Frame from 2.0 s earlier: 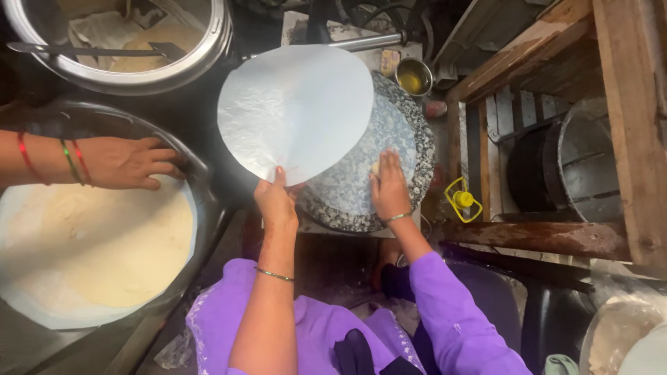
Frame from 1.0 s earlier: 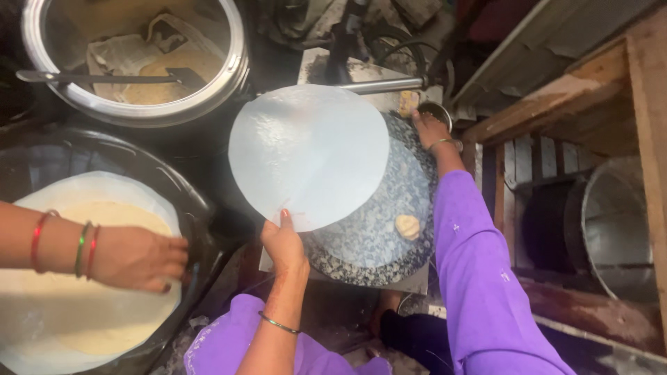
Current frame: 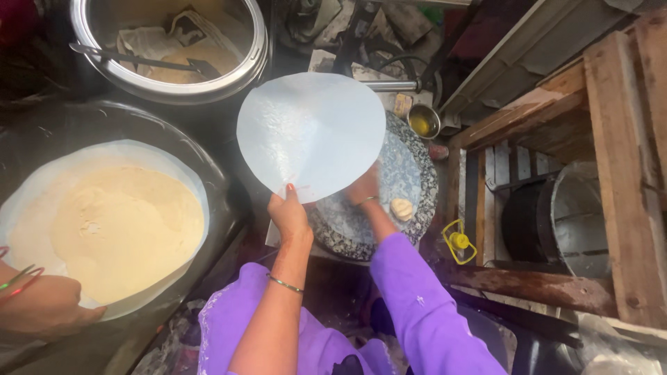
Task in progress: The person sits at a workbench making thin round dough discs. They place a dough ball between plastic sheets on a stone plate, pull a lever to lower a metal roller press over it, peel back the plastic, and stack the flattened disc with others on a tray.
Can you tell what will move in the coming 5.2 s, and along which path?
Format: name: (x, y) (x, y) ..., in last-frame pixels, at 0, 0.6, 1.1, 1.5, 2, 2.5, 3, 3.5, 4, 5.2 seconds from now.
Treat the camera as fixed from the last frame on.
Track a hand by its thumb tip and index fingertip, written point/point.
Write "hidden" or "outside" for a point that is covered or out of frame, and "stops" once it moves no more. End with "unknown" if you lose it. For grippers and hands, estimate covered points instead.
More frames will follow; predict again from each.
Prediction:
round translucent plastic sheet: (311, 133) (305, 126) (347, 158) (381, 176) (381, 152) (302, 135) (310, 135) (315, 138) (312, 136) (321, 125)
piece of dough: (401, 209) (401, 209) (401, 209) (401, 209) (401, 209) (396, 200) (371, 183) (369, 175) stops
left hand: (290, 185)/(294, 181) (284, 177)/(290, 178) (300, 183)/(298, 177) (330, 187)/(324, 192) (315, 178)/(315, 179) (277, 177)/(282, 177) (287, 180)/(293, 178) (290, 178)/(294, 176) (290, 176)/(297, 174) (293, 172)/(288, 169)
right hand: (341, 169)/(354, 150) (325, 175)/(328, 166) (400, 198)/(415, 173) (351, 231)/(348, 195) (341, 228)/(336, 191) (389, 211)/(401, 197) (355, 191)/(377, 163) (375, 164)/(366, 154) (368, 190)/(383, 175) (365, 188)/(381, 167)

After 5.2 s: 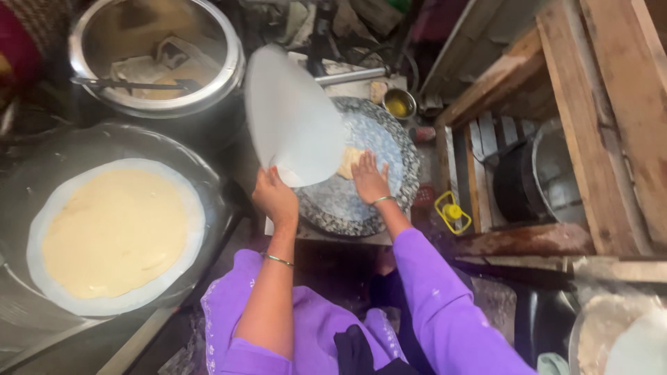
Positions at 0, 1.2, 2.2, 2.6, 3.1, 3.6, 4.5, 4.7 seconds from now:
round translucent plastic sheet: (292, 120) (351, 163) stops
metal roller press lever: (349, 76) (349, 76) (366, 73) (373, 71) (420, 87) (349, 159) stops
left hand: (274, 166)/(269, 164) (383, 181)/(358, 142) unknown
right hand: (348, 174)/(361, 153) (399, 193)/(396, 195) (376, 204)/(372, 205) (386, 201)/(382, 202) (474, 219)/(478, 219) (545, 259)/(564, 270) (538, 325)/(538, 329) (530, 327)/(532, 332)

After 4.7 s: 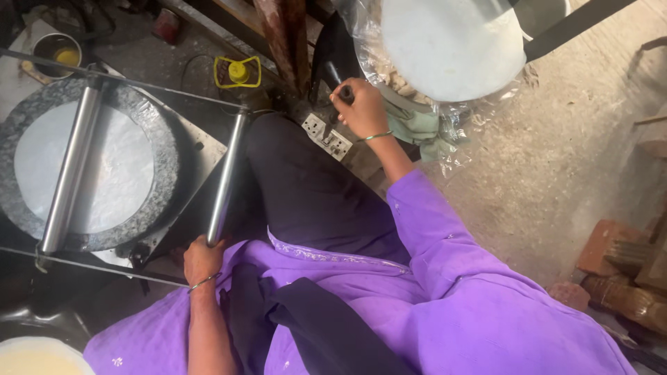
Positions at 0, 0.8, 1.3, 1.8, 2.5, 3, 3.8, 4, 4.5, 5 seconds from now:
left hand: (227, 237)/(211, 243) (239, 225)/(224, 227) (235, 213)/(224, 225) (227, 215)/(219, 226) (227, 216)/(217, 226) (225, 218)/(216, 229) (217, 228)/(207, 239) stops

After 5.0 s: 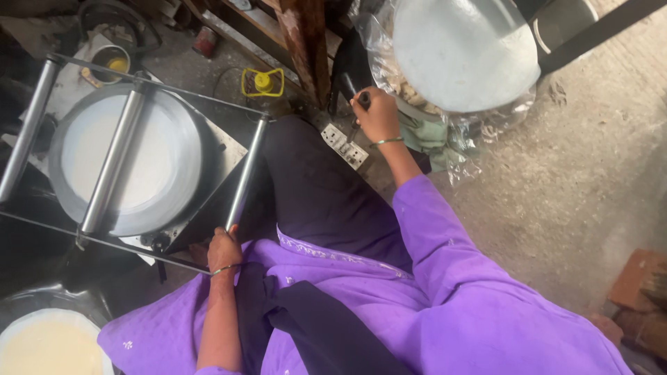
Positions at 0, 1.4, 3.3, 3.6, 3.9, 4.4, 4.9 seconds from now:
round translucent plastic sheet: (123, 156) (123, 156) (139, 152) (115, 154) (107, 154) (58, 167) (26, 253)
metal roller press lever: (113, 161) (119, 144) (11, 127) stops
black-handled rod tool: (361, 98) (330, 42) hidden hidden hidden hidden hidden
left hand: (234, 224)/(225, 235) (245, 209)/(232, 220) (52, 148)/(33, 150) (169, 178)/(159, 180) (172, 164)/(155, 164) (51, 204)/(50, 199) (4, 313)/outside
right hand: (350, 100)/(356, 102) (316, 42)/(321, 38) (183, 114)/(192, 140) (174, 108)/(180, 138) (167, 110)/(173, 135) (163, 107)/(166, 131) (152, 106)/(158, 126)

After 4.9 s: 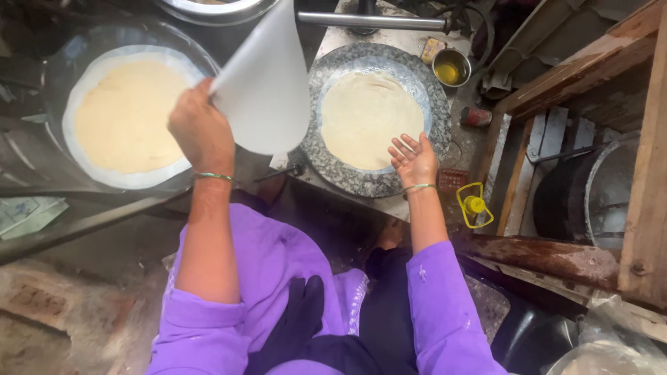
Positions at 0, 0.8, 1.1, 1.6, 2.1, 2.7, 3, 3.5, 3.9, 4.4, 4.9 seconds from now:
round translucent plastic sheet: (266, 89) (281, 116) (277, 101) (305, 95) (310, 108) (333, 96) (375, 110) (367, 123) stops
round translucent plastic sheet: (373, 115) (373, 115) (373, 115) (396, 86) outside (130, 102) stops
piece of dough: (371, 120) (371, 120) (371, 120) (392, 92) outside (132, 98) stops
left hand: (205, 97)/(210, 79) (230, 123)/(232, 115) (234, 113)/(228, 113) (262, 109)/(263, 112) (283, 109)/(283, 112) (297, 107)/(290, 111) (332, 128)/(319, 133) (325, 142)/(314, 130) (323, 148)/(311, 143) (328, 131)/(298, 118) (346, 162)/(328, 149)
right hand: (425, 132)/(401, 135) (372, 141)/(375, 135) (335, 158)/(357, 118) (412, 103)/(412, 101) (224, 23)/(203, 11) (401, 131)/(424, 120) (420, 145)/(421, 141) (413, 145)/(416, 146) (429, 110)/(436, 109) (433, 59)/(437, 69) (368, 157)/(379, 131)

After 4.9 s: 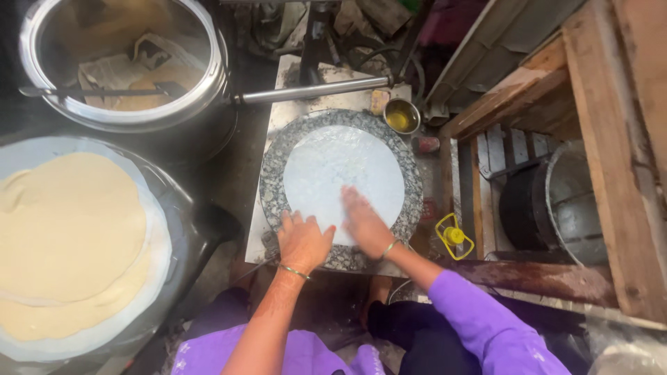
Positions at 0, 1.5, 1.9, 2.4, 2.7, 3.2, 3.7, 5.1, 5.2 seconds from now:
left hand: (333, 228)/(309, 217) (329, 253)/(328, 241) (342, 292)/(343, 278) (346, 323)/(349, 303) (346, 328)/(350, 307) (332, 328)/(337, 308) (340, 334)/(344, 315) (344, 346)/(346, 327) (343, 347)/(345, 328)
right hand: (348, 213)/(353, 185) outside outside outside/(607, 364) outside outside outside (577, 366)/(584, 368) (568, 361)/(568, 360)

